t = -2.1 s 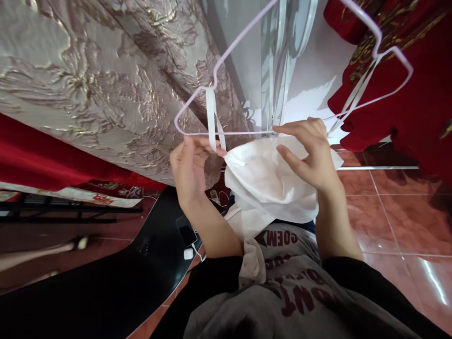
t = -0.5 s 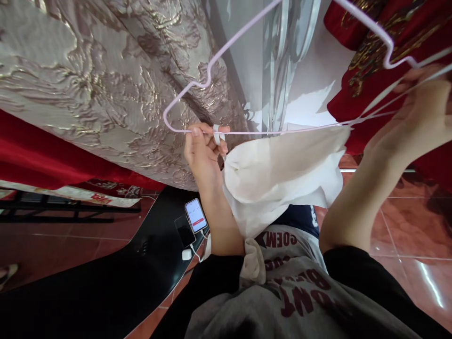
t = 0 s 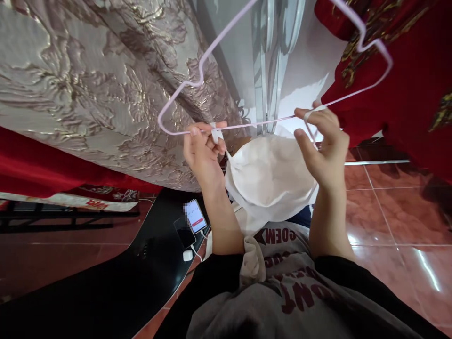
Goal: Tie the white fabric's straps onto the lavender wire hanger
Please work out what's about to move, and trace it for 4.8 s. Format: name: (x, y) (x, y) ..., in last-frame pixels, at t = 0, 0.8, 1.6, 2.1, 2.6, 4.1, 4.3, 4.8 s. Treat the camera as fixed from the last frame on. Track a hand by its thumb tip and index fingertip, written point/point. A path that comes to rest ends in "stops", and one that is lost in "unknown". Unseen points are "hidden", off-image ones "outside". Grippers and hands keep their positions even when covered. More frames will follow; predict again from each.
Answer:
lavender wire hanger: (279, 62) (294, 58) (277, 61) (285, 60) (289, 61) (271, 62) stops
white fabric top with straps: (272, 181) (271, 182) (270, 180) (284, 177) (279, 178) (269, 179) stops
left hand: (191, 122)/(208, 134) (174, 68)/(186, 66) (185, 110)/(206, 128) (187, 119)/(206, 131) (196, 114)/(212, 132) (177, 116)/(203, 131) (178, 117)/(203, 133) (183, 117)/(206, 132)
right hand: (297, 132)/(291, 118) (318, 119)/(301, 111) (296, 128)/(288, 120) (391, 67)/(384, 69) (341, 96)/(307, 99) (326, 130)/(359, 89) (327, 113)/(337, 89) (320, 116)/(330, 97)

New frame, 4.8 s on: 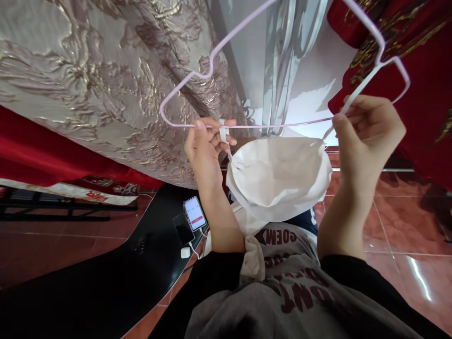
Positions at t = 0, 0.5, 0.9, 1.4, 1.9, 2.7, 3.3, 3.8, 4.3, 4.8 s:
lavender wire hanger: (290, 64) (297, 64) (293, 65) (304, 67) (305, 67) (291, 64) (294, 63) (309, 62) (297, 66) (308, 63)
white fabric top with straps: (278, 181) (282, 174) (276, 179) (278, 178) (278, 177) (277, 180) (289, 177) (286, 179) (276, 180) (275, 177)
left hand: (194, 114)/(217, 129) (196, 109)/(215, 130) (202, 117)/(214, 117) (176, 134)/(125, 74) (177, 137)/(152, 104) (201, 115)/(214, 126) (199, 112)/(218, 133) (205, 111)/(224, 129) (221, 135)/(233, 147) (191, 124)/(180, 113)
right hand: (329, 120)/(340, 102) (350, 74)/(356, 43) (300, 121)/(290, 125) (305, 124)/(304, 109) (301, 127)/(302, 109) (316, 124)/(320, 90) (394, 77)/(401, 68) (336, 107)/(330, 92) (281, 139)/(272, 130) (287, 137)/(278, 130)

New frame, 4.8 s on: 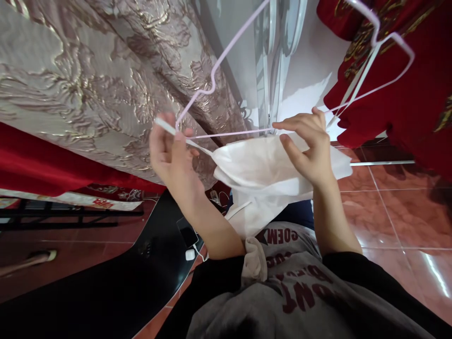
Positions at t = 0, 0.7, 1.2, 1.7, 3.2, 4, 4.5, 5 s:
lavender wire hanger: (295, 60) (276, 63) (289, 61) (294, 59) (281, 63) (274, 62) (284, 63) (287, 63)
white fabric top with straps: (270, 177) (271, 179) (281, 170) (290, 178) (272, 178) (282, 175) stops
left hand: (183, 129)/(172, 119) (187, 116)/(205, 134) (189, 118)/(205, 134) (194, 118)/(211, 135) (182, 119)/(198, 129) (180, 119)/(199, 133) (187, 113)/(200, 135) (194, 116)/(207, 133)
right hand: (280, 136)/(271, 130) (330, 114)/(335, 93) unknown

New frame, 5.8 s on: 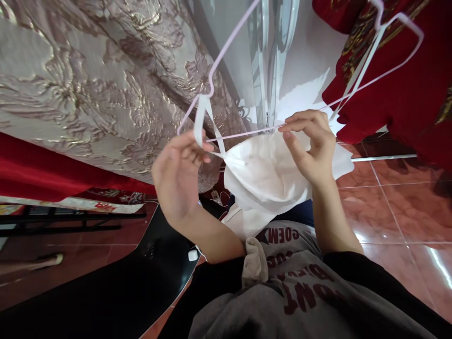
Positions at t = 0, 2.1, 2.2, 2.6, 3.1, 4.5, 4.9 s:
lavender wire hanger: (295, 55) (287, 56) (290, 54) (282, 59) (284, 59) (284, 56) (289, 60)
white fabric top with straps: (268, 177) (285, 179) (276, 178) (262, 179) (265, 179) (276, 180) (267, 180)
left hand: (162, 134)/(194, 133) (185, 120)/(200, 136) (185, 119)/(200, 137) (163, 141)/(139, 132) (178, 62)/(191, 66) (177, 119)/(200, 133) (199, 124)/(222, 133)

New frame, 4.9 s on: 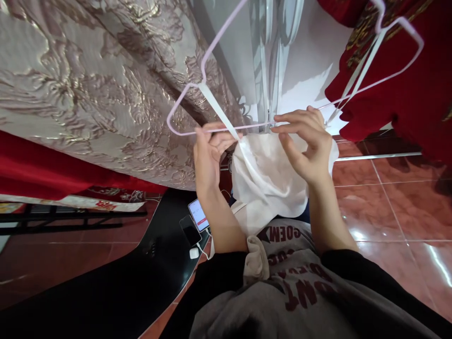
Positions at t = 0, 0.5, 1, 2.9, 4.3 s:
lavender wire hanger: (293, 55) (297, 54) (291, 51) (311, 48) (277, 54)
white fabric top with straps: (270, 179) (269, 177) (266, 175) (290, 174) (273, 176)
left hand: (200, 122)/(224, 132) (99, 132)/(159, 95) (187, 121)/(196, 127) (183, 117)/(199, 129) (159, 111)/(175, 116)
right hand: (279, 136)/(271, 135) (287, 133)/(276, 138) (294, 132)/(286, 127) (428, 70)/(439, 58) (300, 124)/(277, 130)

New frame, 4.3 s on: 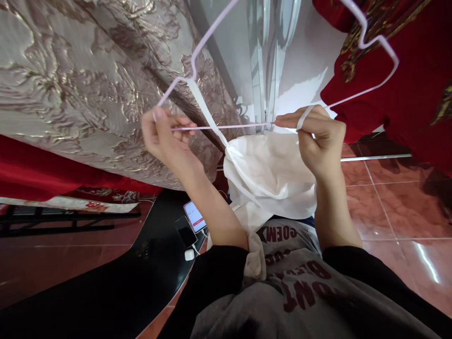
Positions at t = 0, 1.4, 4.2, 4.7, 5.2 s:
lavender wire hanger: (274, 55) (286, 52) (293, 59) (273, 59) (283, 54)
white fabric top with straps: (270, 177) (277, 176) (276, 176) (257, 179) (263, 180)
left hand: (154, 109)/(170, 115) (174, 119)/(195, 127) (194, 115)/(210, 134) (144, 147)/(141, 132) (134, 52)/(155, 60)

